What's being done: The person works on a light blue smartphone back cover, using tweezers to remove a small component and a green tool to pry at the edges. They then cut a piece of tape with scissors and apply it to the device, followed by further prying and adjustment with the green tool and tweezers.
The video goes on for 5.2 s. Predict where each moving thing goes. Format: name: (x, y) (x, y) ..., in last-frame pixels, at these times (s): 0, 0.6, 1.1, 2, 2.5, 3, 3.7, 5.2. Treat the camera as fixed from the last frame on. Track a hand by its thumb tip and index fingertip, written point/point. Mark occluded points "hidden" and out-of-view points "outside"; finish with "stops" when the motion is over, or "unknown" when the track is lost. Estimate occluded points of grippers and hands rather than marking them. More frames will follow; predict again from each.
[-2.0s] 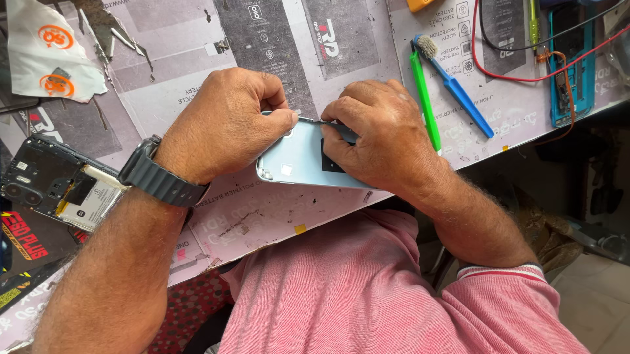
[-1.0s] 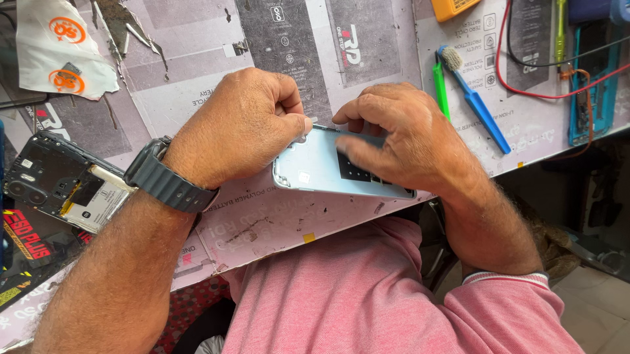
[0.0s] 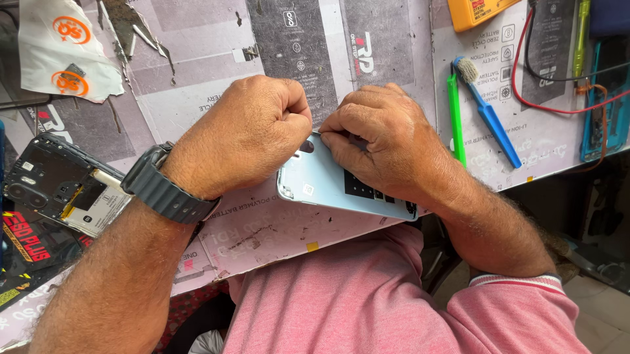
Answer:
light blue phone back cover: (345, 179) (347, 179) (348, 180) (351, 174) (351, 174) (350, 175) (342, 174) (332, 139)
left hand: (298, 120)/(304, 129) (287, 118)/(301, 117) (288, 119)/(301, 118) (286, 117)/(300, 120) (285, 116)/(299, 118) (289, 115)/(301, 116) (292, 120)/(298, 123) (300, 82)/(295, 92)
right hand: (328, 142)/(327, 133) (329, 143)/(332, 136) (327, 143)/(332, 137) (353, 111)/(343, 112) (371, 98)/(357, 97) (330, 135)/(333, 119) (508, 127)/(533, 128) outside

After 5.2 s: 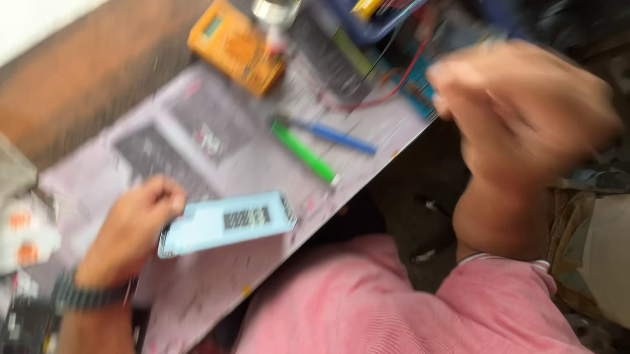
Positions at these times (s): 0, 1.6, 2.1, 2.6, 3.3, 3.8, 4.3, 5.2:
light blue phone back cover: (226, 224) hidden (210, 210) (213, 201) (256, 210) (251, 233) stops
metal tweezers: hidden outside outside outside (327, 162) (249, 211) (235, 207) (240, 209)
right hand: (435, 88)/(446, 92) outside outside outside (335, 168)/(316, 158) (247, 217)/(239, 210) (245, 218)/(231, 211) (250, 224)/(239, 214)

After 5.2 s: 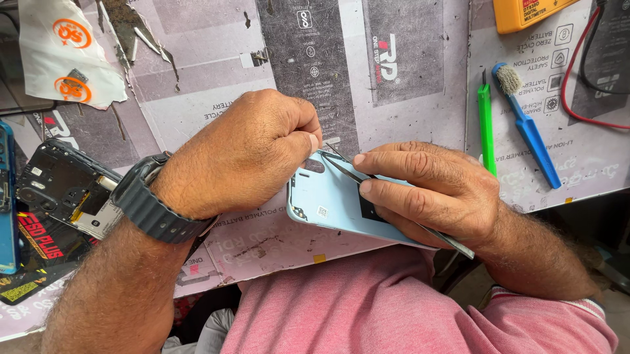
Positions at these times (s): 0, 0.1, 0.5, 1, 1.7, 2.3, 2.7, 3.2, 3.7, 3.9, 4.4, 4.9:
metal tweezers: (397, 202) (397, 202) (395, 205) (394, 207) (396, 205) (403, 202) (406, 198) (413, 195) (420, 200) (421, 203) (415, 200) (411, 195)
left hand: (310, 139)/(314, 157) (310, 139)/(316, 156) (308, 141)/(315, 154) (305, 143)/(314, 158) (311, 143)/(316, 157) (308, 143)/(313, 157) (306, 143)/(312, 159) (310, 142)/(312, 159) (300, 143)/(311, 155) (291, 147)/(309, 157) stops
right hand: (369, 197)/(371, 182) (369, 198)/(371, 184) (374, 207)/(369, 185) (372, 210)/(369, 188) (368, 197)/(368, 184) (372, 188)/(378, 183) (374, 182)/(379, 180) (378, 184)/(384, 179) (378, 183)/(389, 182) (379, 187)/(389, 184) (373, 191)/(382, 182) (369, 183)/(380, 176)

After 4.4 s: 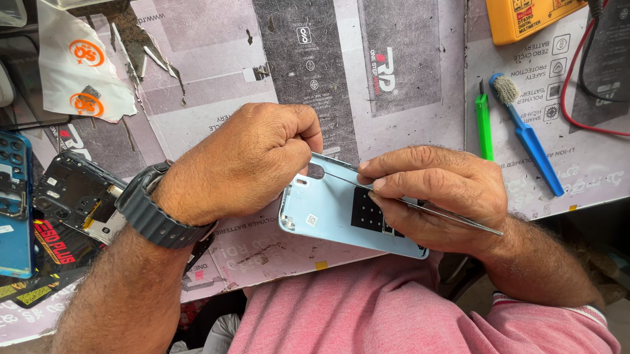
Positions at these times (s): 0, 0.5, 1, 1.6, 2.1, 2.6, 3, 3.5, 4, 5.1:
metal tweezers: (413, 202) (409, 197) (412, 198) (413, 193) (410, 191) (410, 190) (410, 192) (409, 193) (419, 193) (411, 188)
right hand: (373, 193)/(382, 184) (370, 186)/(380, 179) (375, 182)/(382, 180) (375, 185)/(385, 179) (374, 182)/(385, 178) (373, 182)/(385, 178) (373, 184)/(385, 180) (373, 186)/(383, 180) (378, 181)/(393, 175) (371, 179)/(382, 174)

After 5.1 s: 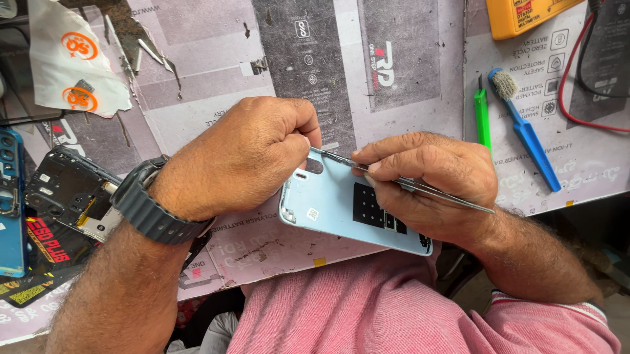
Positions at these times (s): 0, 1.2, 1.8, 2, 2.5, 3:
light blue phone back cover: (353, 202) (341, 195) (337, 195) (337, 196) (333, 182) (325, 152)
metal tweezers: (408, 183) (418, 175) (432, 175) (432, 173) (512, 189) (613, 210)
left hand: (294, 144)/(309, 153) (320, 149)/(306, 150) (316, 150)/(304, 154) (320, 149)/(305, 152) (319, 150)/(305, 148) (333, 159)/(319, 143)
right hand: (368, 174)/(379, 168) (376, 165)/(387, 162) (388, 165)/(402, 163) (388, 164)/(401, 161) (453, 171)/(481, 159) (590, 191)/(628, 209)

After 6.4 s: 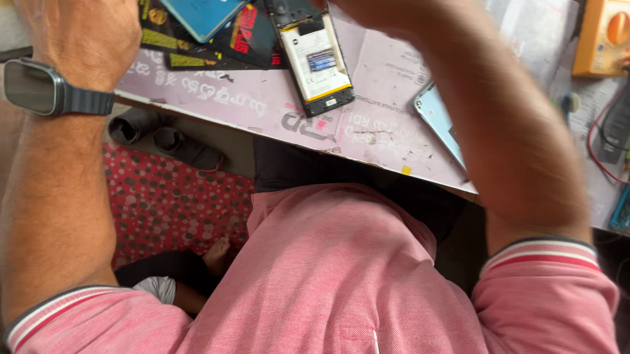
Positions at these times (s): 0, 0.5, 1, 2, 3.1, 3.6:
roll of clear tape: hidden (492, 27) (489, 40) (484, 42) (607, 74) (583, 85)
pink-handled scissors: hidden hidden (317, 6) (565, 71) (604, 108) (604, 108)

